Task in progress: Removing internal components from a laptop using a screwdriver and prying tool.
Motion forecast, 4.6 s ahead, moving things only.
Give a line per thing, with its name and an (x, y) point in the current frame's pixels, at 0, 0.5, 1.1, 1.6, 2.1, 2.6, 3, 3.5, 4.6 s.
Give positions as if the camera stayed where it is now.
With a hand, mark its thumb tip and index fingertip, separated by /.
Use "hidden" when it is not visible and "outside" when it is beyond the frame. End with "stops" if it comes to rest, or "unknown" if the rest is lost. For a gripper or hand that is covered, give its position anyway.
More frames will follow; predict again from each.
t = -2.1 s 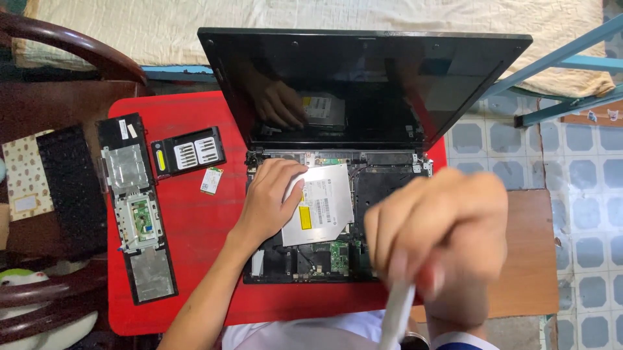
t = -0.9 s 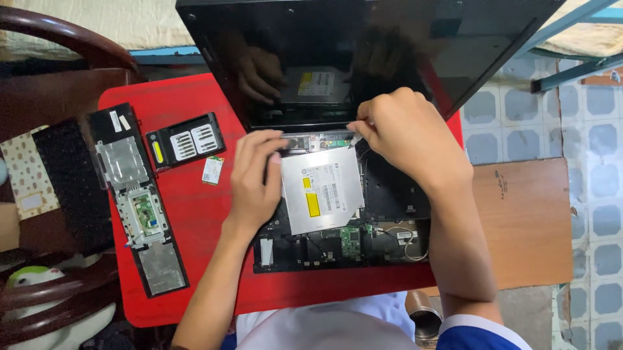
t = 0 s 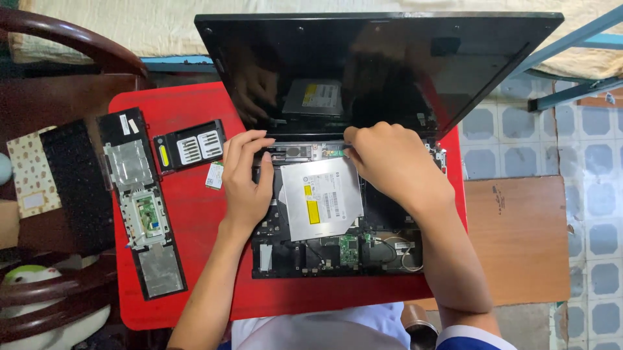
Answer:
right hand: (359, 156)/(357, 149) (358, 150)/(358, 146) (362, 150)/(361, 139) (359, 152)/(353, 143) (356, 166)/(346, 151) (353, 150)/(349, 141) (357, 156)/(345, 134) (356, 152)/(348, 139) (356, 154)/(344, 131)

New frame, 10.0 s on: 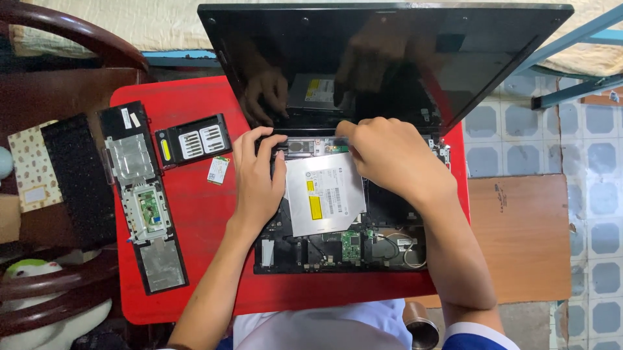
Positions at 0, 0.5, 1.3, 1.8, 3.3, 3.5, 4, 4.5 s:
silver metal hand tool: hidden (336, 145) (334, 147) (293, 153) (283, 157) (284, 158) (286, 157) hidden
right hand: (360, 151)/(350, 139) (351, 155)/(339, 136) (351, 158)/(338, 138) (308, 156)/(300, 140) (284, 161)/(275, 145) (287, 163)/(276, 145) (286, 159)/(281, 149) (284, 160)/(279, 149)

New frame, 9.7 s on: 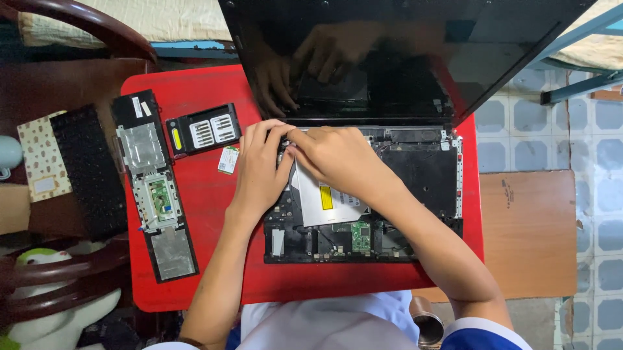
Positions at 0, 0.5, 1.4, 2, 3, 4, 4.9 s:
right hand: (297, 149)/(290, 136) (297, 151)/(285, 137) (299, 152)/(293, 143) (300, 153)/(287, 135) outside/(496, 330) outside/(495, 332) outside/(483, 327)

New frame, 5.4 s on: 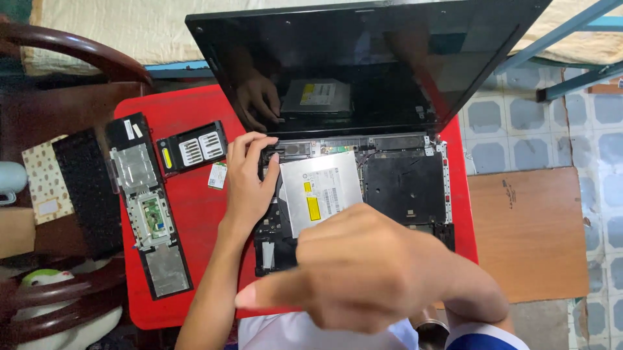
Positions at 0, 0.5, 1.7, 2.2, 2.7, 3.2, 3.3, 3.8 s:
right hand: (301, 309)/(249, 310) (414, 291)/(443, 329) (359, 137)/(358, 131) (356, 141)/(360, 144) (359, 147)/(347, 135) (358, 145)/(351, 135) (359, 147)/(349, 134) (372, 148)/(361, 128)

